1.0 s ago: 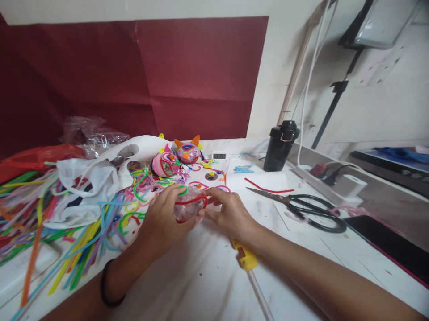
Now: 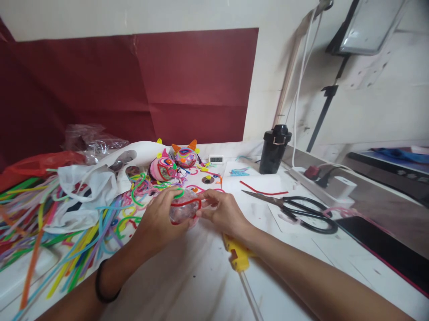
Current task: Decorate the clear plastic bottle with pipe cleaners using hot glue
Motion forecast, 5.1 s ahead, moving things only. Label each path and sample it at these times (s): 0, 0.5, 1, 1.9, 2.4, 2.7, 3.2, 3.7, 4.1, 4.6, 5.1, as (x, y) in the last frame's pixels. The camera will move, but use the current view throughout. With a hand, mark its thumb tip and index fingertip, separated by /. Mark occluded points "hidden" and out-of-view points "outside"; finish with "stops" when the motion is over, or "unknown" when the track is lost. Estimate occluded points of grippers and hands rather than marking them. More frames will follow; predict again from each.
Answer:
clear plastic bottle with green cap and red pipe cleaner trim: (184, 208) (184, 207) (184, 207) (182, 206) (181, 207) (182, 207) (177, 210) (175, 211) stops
left hand: (191, 216)/(182, 194) (191, 212)/(182, 190) (186, 211)/(185, 190) (189, 210)/(187, 191) (185, 206)/(187, 189) (185, 208)/(186, 187) (173, 190)/(185, 188) (168, 199)/(179, 188) (172, 201)/(176, 192) (166, 197)/(166, 199) (165, 197)/(163, 199)
right hand: (197, 212)/(195, 202) (198, 212)/(194, 200) (202, 209)/(194, 201) (194, 207)/(195, 207) (194, 208)/(197, 209) (194, 208)/(197, 211) (193, 207)/(197, 213) (191, 209)/(197, 213) stops

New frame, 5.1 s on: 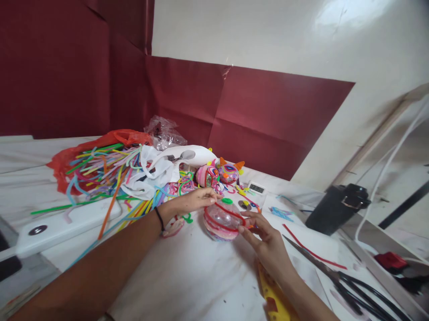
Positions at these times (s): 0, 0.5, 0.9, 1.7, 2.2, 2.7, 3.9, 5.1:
left hand: (220, 202)/(215, 203) (220, 202)/(214, 202) (217, 202)/(214, 201) (217, 204)/(216, 199) (218, 205)/(219, 198) (219, 203)/(220, 196) (225, 202)/(231, 192) (220, 221)/(224, 200)
right hand: (239, 225)/(243, 231) (240, 224)/(243, 228) (240, 224)/(243, 226) (240, 225)/(240, 220) (240, 225)/(241, 220) (241, 224)/(241, 217) (247, 221)/(243, 211) (249, 222)/(244, 213)

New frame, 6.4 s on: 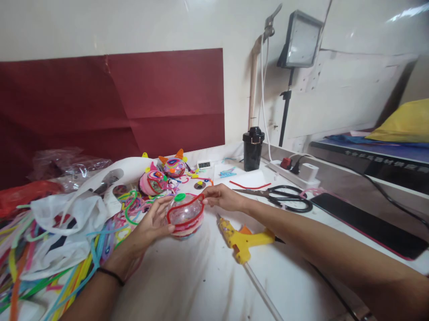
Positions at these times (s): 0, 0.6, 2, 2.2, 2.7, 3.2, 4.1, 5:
clear plastic bottle with green cap and red pipe cleaner trim: (186, 216) (184, 216) (183, 221) (190, 228) (193, 231) stops
left hand: (176, 223)/(173, 199) (175, 224)/(175, 196) (167, 230)/(174, 202) (175, 239)/(179, 203) (179, 242)/(184, 207) (183, 238)/(187, 208) (184, 243)/(187, 208) (182, 248)/(187, 207)
right hand: (200, 204)/(200, 203) (198, 206)/(202, 202) (200, 210)/(194, 201) (206, 218)/(199, 206) (209, 222)/(201, 210) (209, 223)/(203, 213) stops

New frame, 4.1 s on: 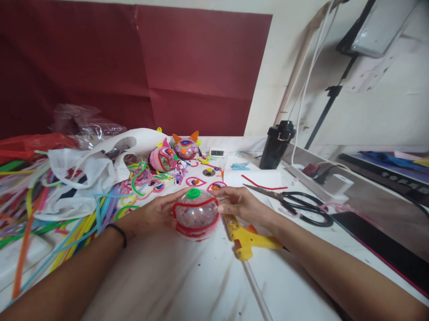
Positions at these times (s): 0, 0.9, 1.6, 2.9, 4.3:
left hand: (185, 223)/(193, 190) (183, 227)/(193, 189) (180, 235)/(195, 189) (184, 229)/(192, 193) (186, 228)/(194, 187)
right hand: (214, 212)/(210, 200) (215, 212)/(209, 200) (216, 212)/(208, 199) (221, 207)/(213, 195) (231, 203)/(224, 193)

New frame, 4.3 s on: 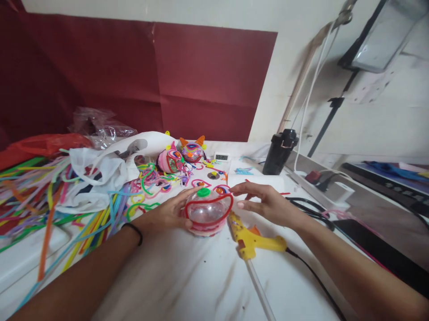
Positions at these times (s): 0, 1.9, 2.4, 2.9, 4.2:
yellow hot glue gun: (247, 240) hidden hidden hidden (207, 285)
left hand: (195, 224)/(201, 188) (204, 225)/(206, 189) (203, 223)/(205, 197) (203, 222)/(207, 199) (198, 204)/(213, 198)

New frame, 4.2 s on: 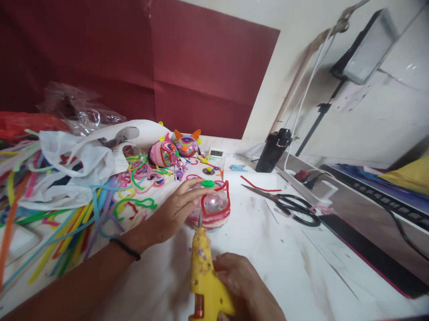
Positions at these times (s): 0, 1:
right hand: (207, 296)/(204, 282) (213, 306)/(213, 274)

